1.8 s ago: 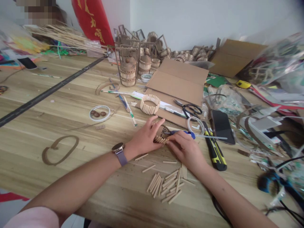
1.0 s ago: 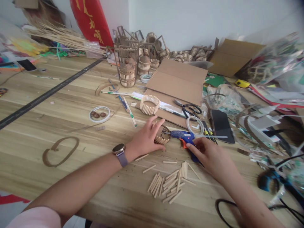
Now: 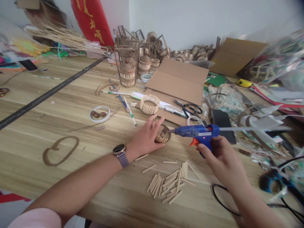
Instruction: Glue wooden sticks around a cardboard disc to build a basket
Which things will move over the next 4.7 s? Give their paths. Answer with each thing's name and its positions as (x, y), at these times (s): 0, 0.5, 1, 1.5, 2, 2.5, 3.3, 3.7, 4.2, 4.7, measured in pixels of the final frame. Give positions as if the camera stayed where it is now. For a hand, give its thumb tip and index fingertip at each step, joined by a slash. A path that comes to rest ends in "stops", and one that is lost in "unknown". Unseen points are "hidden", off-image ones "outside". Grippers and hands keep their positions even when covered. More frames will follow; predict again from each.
blue hot glue gun: (193, 141) (200, 147) (193, 150) (192, 151) (192, 151) (192, 151) (196, 148) (188, 138) (187, 136) (187, 136)
short wooden stick: (170, 162) (170, 162) (170, 162) (170, 162) (170, 162) (170, 162) (170, 162) (170, 162) (168, 163) (178, 149)

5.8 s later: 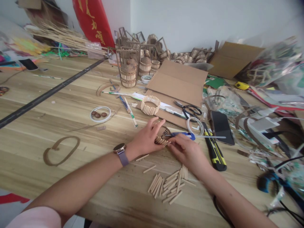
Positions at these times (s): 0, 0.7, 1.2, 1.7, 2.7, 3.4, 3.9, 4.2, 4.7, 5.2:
blue hot glue gun: (187, 136) (187, 136) (186, 139) (190, 138) (196, 150) (193, 152) (192, 152) (192, 152) (192, 152) (194, 145)
right hand: (170, 144)/(168, 147) (170, 143)/(167, 142) (188, 147)/(191, 148) (189, 146)/(190, 147) (186, 154)/(184, 154) (184, 154)/(184, 154) (183, 155)/(183, 153) (183, 155)/(183, 153) (183, 155)/(184, 155) (185, 148)/(184, 150)

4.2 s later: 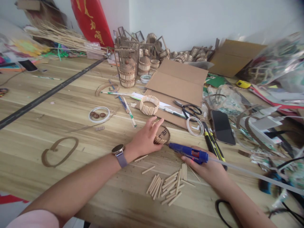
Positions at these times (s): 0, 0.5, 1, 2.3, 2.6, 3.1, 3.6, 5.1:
blue hot glue gun: (191, 153) (191, 153) (193, 146) (188, 138) stops
short wooden stick: hidden hidden hidden hidden hidden hidden (186, 166) (166, 143)
right hand: (182, 155)/(183, 154) (182, 155)/(184, 155) (185, 148)/(184, 151) (191, 162)/(188, 164) (192, 164)/(189, 166) (206, 174)/(195, 168) (199, 169)/(191, 169) (170, 143)/(167, 145)

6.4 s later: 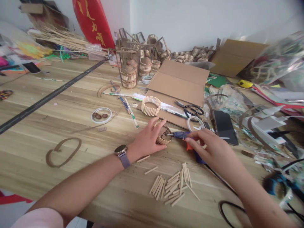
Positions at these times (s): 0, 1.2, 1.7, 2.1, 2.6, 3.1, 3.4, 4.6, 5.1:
blue hot glue gun: (187, 137) (200, 148) (198, 150) (196, 152) (194, 152) (194, 152) (194, 152) (191, 139) (188, 137)
right hand: (187, 139)/(187, 140) (188, 154)/(186, 151) (188, 154)/(184, 152) (187, 154)/(184, 154) (185, 156)/(184, 155) (185, 156)/(184, 155) (184, 156)/(183, 154) (190, 144)/(188, 149) (187, 170)/(196, 176)

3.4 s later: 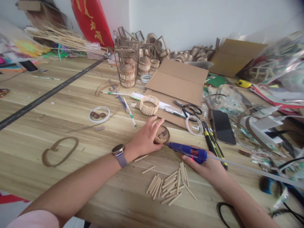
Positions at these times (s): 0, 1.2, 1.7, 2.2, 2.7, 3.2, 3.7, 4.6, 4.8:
blue hot glue gun: (191, 151) (188, 138) (185, 136) stops
short wooden stick: hidden hidden hidden (183, 174) (183, 158) (167, 143) (165, 143) hidden hidden
right hand: (182, 155)/(181, 154) (188, 144)/(186, 149) (184, 169)/(193, 175) (186, 172)/(185, 178) (183, 159)/(182, 162) (172, 142)/(169, 144) (170, 142)/(166, 144) (173, 140)/(167, 133) (187, 141)/(187, 145)

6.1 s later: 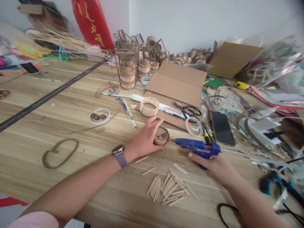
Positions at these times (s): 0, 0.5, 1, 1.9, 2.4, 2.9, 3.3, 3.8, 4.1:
blue hot glue gun: (201, 149) (195, 152) (192, 153) (190, 154) (190, 154) (190, 154) (191, 144) (185, 139) (186, 140)
right hand: (186, 153)/(185, 151) (185, 155)/(184, 153) (183, 156)/(185, 158) (180, 157)/(185, 159) (180, 157)/(185, 159) (180, 156)/(188, 160) (186, 148)/(185, 151) (186, 156)/(187, 157) (180, 166)/(174, 167)

